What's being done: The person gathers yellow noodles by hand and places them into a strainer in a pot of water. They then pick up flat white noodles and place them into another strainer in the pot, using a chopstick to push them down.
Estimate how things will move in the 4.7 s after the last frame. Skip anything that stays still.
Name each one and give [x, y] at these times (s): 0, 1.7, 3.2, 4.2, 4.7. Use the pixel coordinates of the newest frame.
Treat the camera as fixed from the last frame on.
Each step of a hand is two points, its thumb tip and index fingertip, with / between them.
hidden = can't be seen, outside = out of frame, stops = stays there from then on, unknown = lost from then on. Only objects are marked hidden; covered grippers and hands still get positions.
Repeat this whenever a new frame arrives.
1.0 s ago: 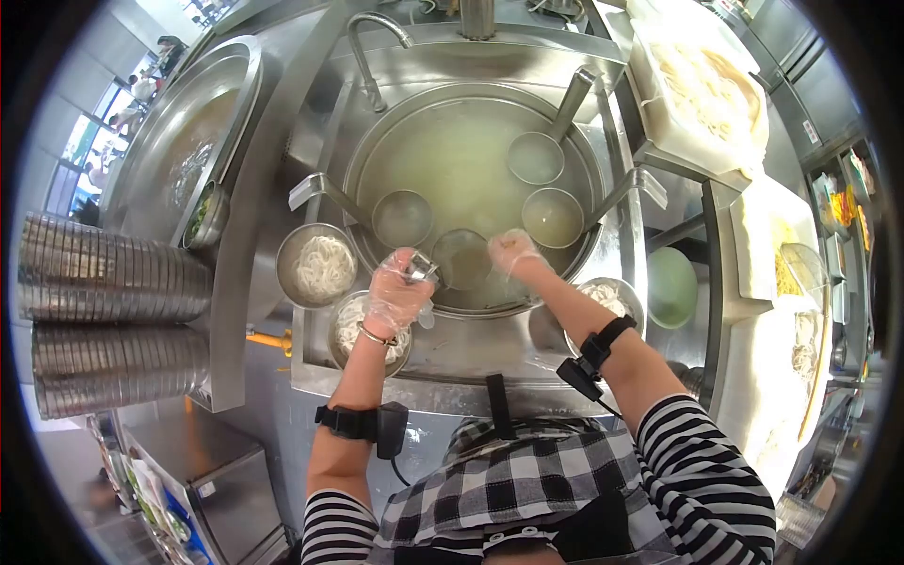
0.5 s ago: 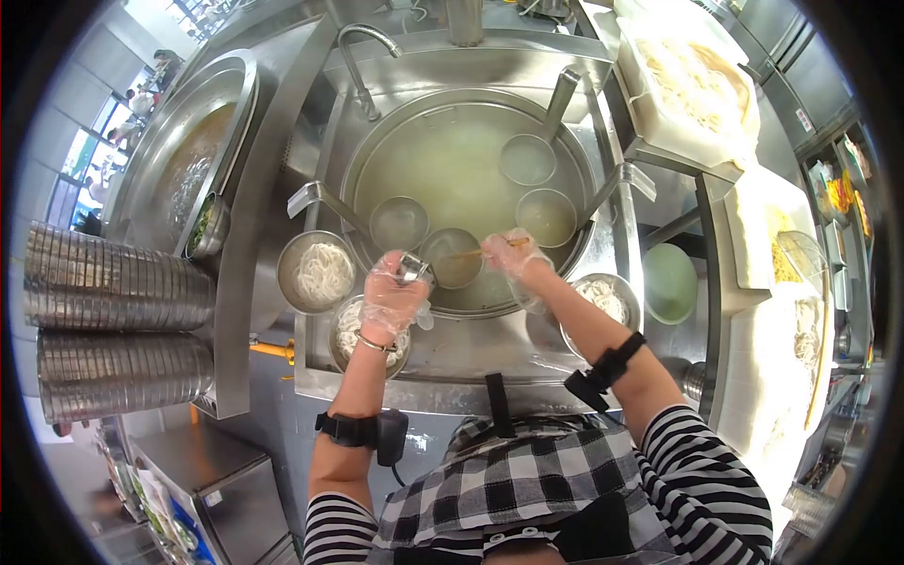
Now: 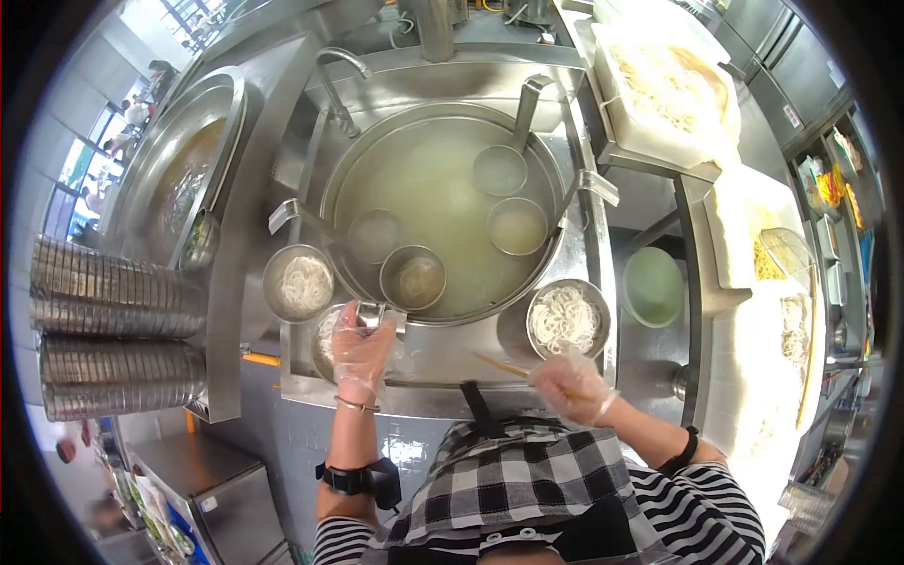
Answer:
wooden chopsticks: [520, 371] hidden [531, 235] [511, 245] [532, 236]
metal strainer with yellow noodles: [517, 226] [517, 226] [497, 246] [501, 247] [500, 240]
left hand: [392, 317]/[379, 311] [470, 493]/[466, 490] [544, 303]/[528, 310] [529, 321]/[521, 324] [533, 319]/[524, 327]
right hand: [541, 383]/[539, 381] [510, 190]/[511, 186] [572, 244]/[567, 243] [540, 250]/[533, 253] [553, 245]/[553, 238]

